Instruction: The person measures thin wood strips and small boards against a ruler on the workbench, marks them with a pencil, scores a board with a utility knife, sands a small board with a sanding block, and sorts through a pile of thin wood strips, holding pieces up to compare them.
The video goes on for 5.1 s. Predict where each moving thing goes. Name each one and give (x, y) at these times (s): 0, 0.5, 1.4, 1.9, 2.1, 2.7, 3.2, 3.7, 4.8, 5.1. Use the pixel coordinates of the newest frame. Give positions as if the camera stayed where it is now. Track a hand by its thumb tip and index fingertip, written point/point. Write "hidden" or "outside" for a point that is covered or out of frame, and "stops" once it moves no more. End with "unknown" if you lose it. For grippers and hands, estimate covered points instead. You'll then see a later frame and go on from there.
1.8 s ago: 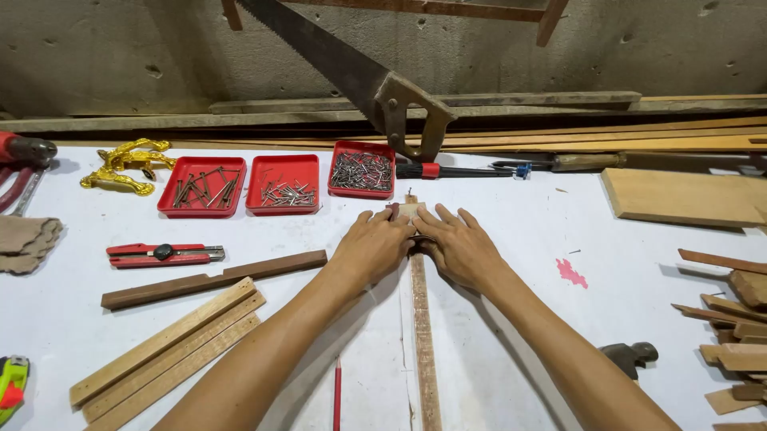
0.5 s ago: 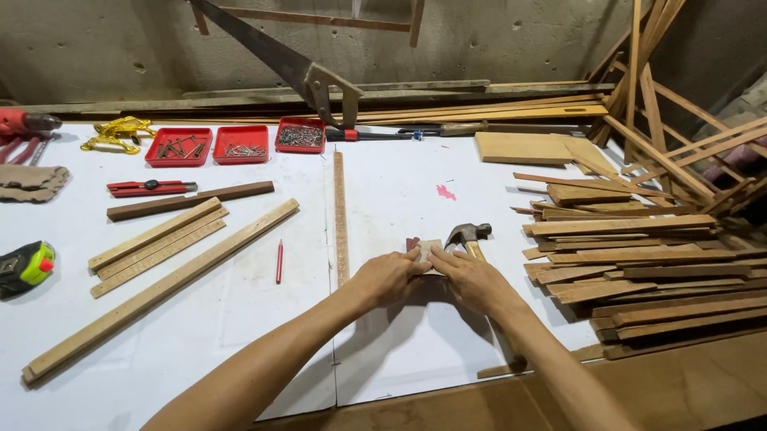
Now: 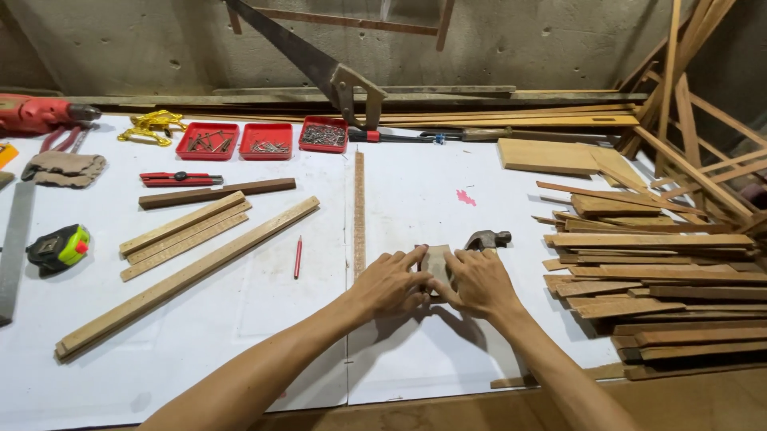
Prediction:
thin wood strip: (360, 224) (359, 235) (350, 231) (350, 238) (352, 238) (352, 232) (314, 206) (224, 247) (183, 249) (178, 250)
left hand: (425, 300)/(430, 282) (367, 269)/(352, 242) (348, 251)/(339, 231) (357, 260)/(340, 229) (359, 261)/(342, 224) (354, 254)/(345, 224) (293, 233)/(294, 250) (208, 276)/(196, 275) (171, 284)/(159, 259) (163, 280)/(156, 263)
right hand: (430, 283)/(451, 260) (378, 247)/(373, 230) (365, 258)/(360, 226) (367, 257)/(359, 231) (369, 258)/(361, 234) (369, 258)/(358, 225) (334, 253)/(323, 213) (271, 262)/(264, 241) (213, 282)/(207, 242) (221, 275)/(218, 238)

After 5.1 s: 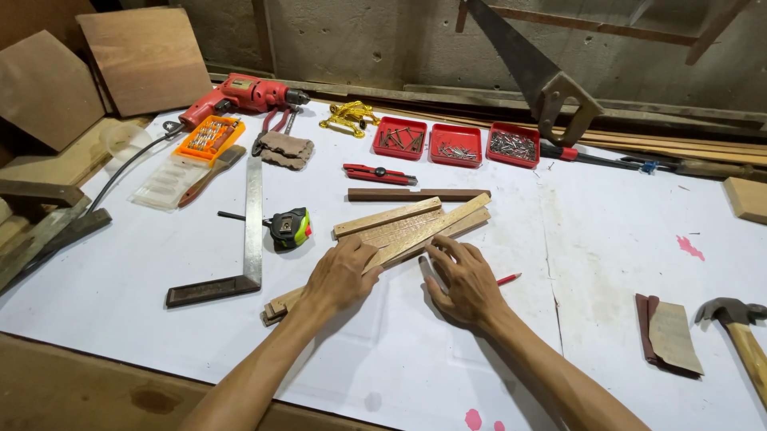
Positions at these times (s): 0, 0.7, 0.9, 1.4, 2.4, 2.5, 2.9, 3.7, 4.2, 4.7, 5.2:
thin wood strip: (395, 248) (455, 254) (522, 270) (600, 284) (646, 249) (646, 248) (618, 249) (401, 240) (387, 264) (391, 263) (403, 254)
left hand: (380, 274)/(373, 256) (431, 281)/(423, 256) (491, 286)/(484, 278) (546, 296)/(541, 274) (586, 255)/(575, 271) (589, 254)/(581, 277) (567, 258)/(572, 279) (370, 262)/(361, 250) (376, 290)/(361, 264) (372, 287)/(368, 270) (397, 280)/(391, 243)
right hand: (429, 281)/(430, 244) (457, 287)/(458, 245) (515, 294)/(514, 251) (581, 312)/(595, 264) (592, 297)/(626, 247) (593, 297)/(627, 246) (584, 296)/(602, 246) (427, 260)/(415, 225) (422, 264)/(414, 247) (416, 259)/(413, 250) (429, 274)/(422, 235)

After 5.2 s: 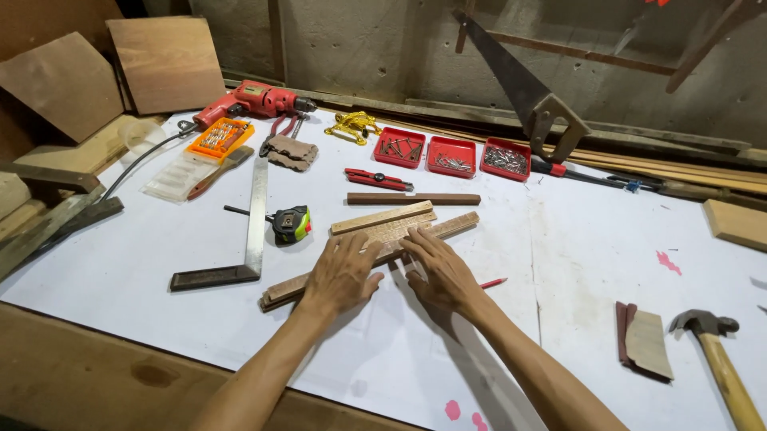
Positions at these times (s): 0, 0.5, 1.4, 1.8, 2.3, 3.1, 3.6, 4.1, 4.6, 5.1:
thin wood strip: (383, 254) (470, 239) stops
long pale wooden board: (737, 224) (737, 224) (737, 224) (737, 224) (737, 224) (737, 224) (761, 264) (761, 261) outside outside
left hand: (379, 279)/(375, 244) (447, 257)/(448, 222) (592, 270)/(607, 231) (687, 299)/(708, 273) outside outside outside outside outside outside
right hand: (410, 275)/(405, 238) (473, 263)/(469, 222) (620, 291)/(628, 236) (755, 353)/outside outside outside outside outside outside outside

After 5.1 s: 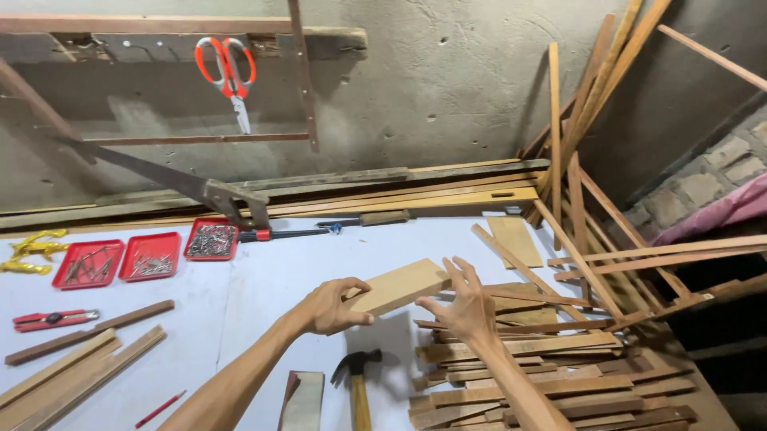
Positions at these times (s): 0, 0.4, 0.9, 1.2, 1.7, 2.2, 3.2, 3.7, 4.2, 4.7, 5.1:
long pale wooden board: (395, 289) (305, 306) (240, 329) (226, 327) (230, 323) (234, 328) (234, 314) stops
left hand: (370, 323)/(365, 289) (276, 325)/(296, 312) (209, 375)/(228, 337) (191, 375)/(207, 332) (222, 371)/(204, 328) (234, 383)/(212, 336) (258, 338)/(265, 298) (372, 321)/(384, 286) (460, 275)/(465, 254) (490, 250)/(493, 230) (497, 235)/(489, 221)
right hand: (418, 303)/(446, 261) (318, 291)/(360, 257) (228, 335)/(260, 303) (200, 342)/(233, 308) (246, 342)/(263, 320) (248, 352)/(265, 322) (299, 351)/(303, 313) (426, 343)/(436, 309) (527, 279)/(533, 258) (516, 247)/(525, 230) (505, 248)/(525, 230)

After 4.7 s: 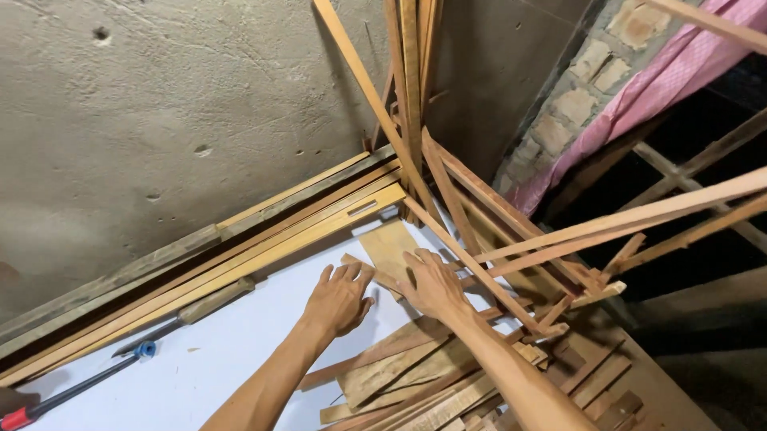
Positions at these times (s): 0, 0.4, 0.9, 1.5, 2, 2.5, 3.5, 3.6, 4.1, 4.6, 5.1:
small yellowish wooden board: (391, 253) (393, 257) (390, 255) (404, 251) (342, 331) outside outside outside outside outside outside
left hand: (370, 301)/(368, 270) (379, 268)/(366, 251) (381, 267)/(370, 246) (370, 303)/(364, 269) (314, 366)/(290, 363) outside outside outside outside outside outside
right hand: (402, 283)/(408, 253) (394, 281)/(413, 246) (386, 284)/(405, 246) (397, 285)/(418, 244) (387, 289)/(370, 315) outside outside outside outside outside outside

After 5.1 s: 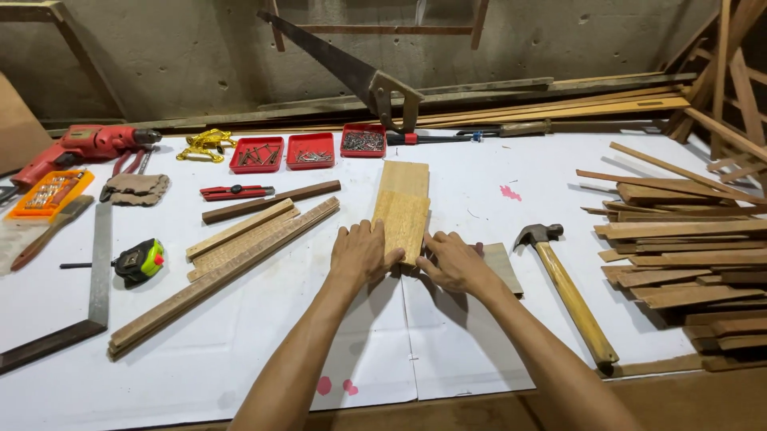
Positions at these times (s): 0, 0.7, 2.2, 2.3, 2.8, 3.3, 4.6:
long pale wooden board: (404, 186) (404, 186) (404, 186) (404, 186) (404, 186) (404, 186) (397, 212)
small yellowish wooden board: (401, 227) (395, 226) (409, 207) (413, 209) (413, 226) (444, 216) (464, 210)
left hand: (403, 254)/(376, 224) (398, 253)/(373, 240) (387, 232)/(387, 219) (388, 231)/(389, 216) (391, 233)/(391, 230) (423, 234)/(409, 210) (421, 241)/(399, 208)
right hand: (419, 260)/(426, 241) (409, 273)/(428, 233) (429, 221)/(435, 205) (431, 229)/(434, 223) (433, 242)/(433, 238) (463, 229)/(475, 207) (476, 227)/(480, 219)

